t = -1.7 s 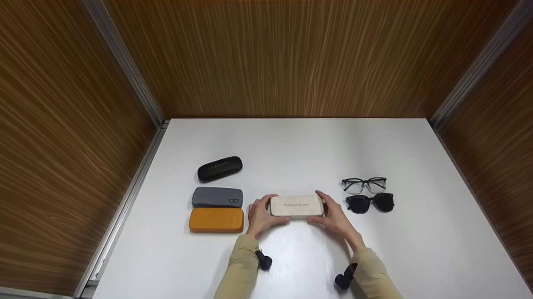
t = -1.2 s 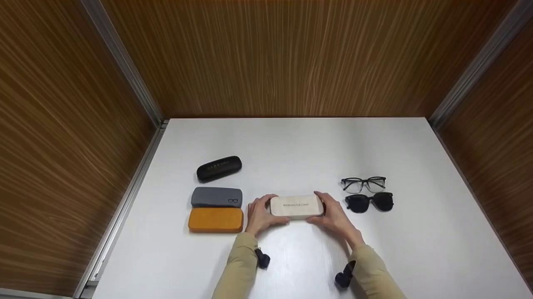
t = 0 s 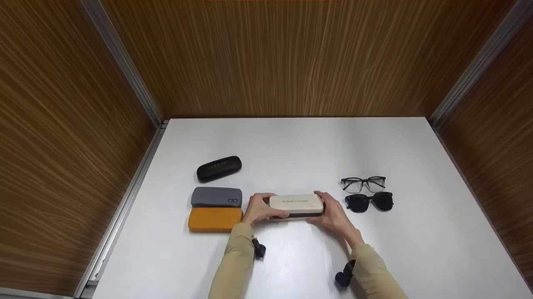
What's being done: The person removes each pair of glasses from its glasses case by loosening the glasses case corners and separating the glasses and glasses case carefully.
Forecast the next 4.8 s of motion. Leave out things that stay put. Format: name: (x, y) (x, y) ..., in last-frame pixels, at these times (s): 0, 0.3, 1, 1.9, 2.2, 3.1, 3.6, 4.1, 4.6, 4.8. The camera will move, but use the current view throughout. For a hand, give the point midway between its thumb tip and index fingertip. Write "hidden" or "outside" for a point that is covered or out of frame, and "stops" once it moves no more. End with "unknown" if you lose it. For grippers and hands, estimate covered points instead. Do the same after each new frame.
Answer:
left hand: (288, 203) (288, 203) (285, 195) stops
right hand: (315, 204) (315, 204) (314, 204) (314, 204) (318, 202) (309, 205) (305, 204) (301, 203) stops

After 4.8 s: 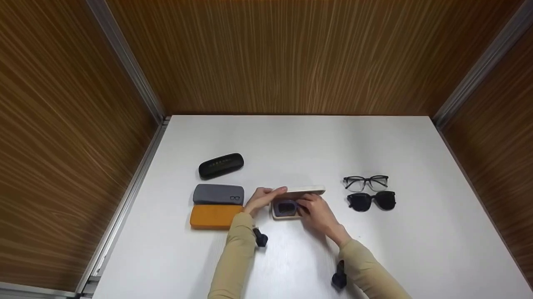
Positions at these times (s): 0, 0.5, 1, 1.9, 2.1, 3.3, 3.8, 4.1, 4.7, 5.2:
blue-framed sunglasses: (297, 208) (298, 208) (300, 211) (322, 214) (329, 213) (370, 219) (373, 218) stops
right hand: (302, 203) (304, 205) (304, 206) (328, 209) (335, 209) (375, 214) (378, 213) (378, 212) (368, 197) (337, 188)

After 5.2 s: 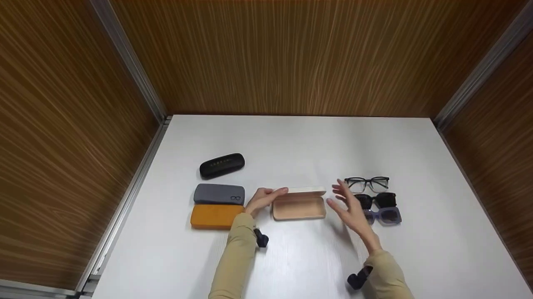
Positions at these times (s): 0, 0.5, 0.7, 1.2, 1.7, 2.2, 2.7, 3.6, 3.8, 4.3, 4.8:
left hand: (290, 191) (288, 193) (288, 193) (288, 193) (288, 193) (289, 196) (289, 199) (290, 203) stops
right hand: (338, 189) (322, 199) stops

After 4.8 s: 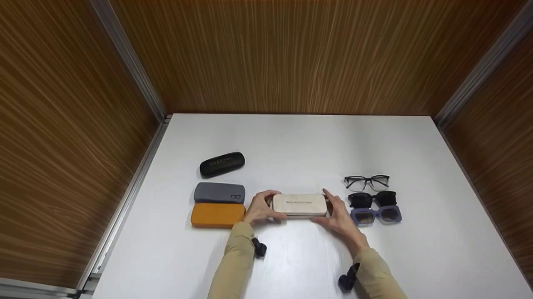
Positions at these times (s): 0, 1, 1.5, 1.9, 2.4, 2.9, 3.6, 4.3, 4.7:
white glasses case: (300, 206) (300, 206) (300, 206) (300, 207) (300, 207) (300, 204) (296, 194) (290, 185) (283, 182)
left hand: (289, 204) (289, 205) (289, 205) (289, 205) (290, 204) (289, 201) (281, 190) (273, 182) (256, 173)
right hand: (322, 202) (319, 203) (318, 203) (318, 204) (318, 204) (320, 202) (317, 192) (310, 184) (305, 180)

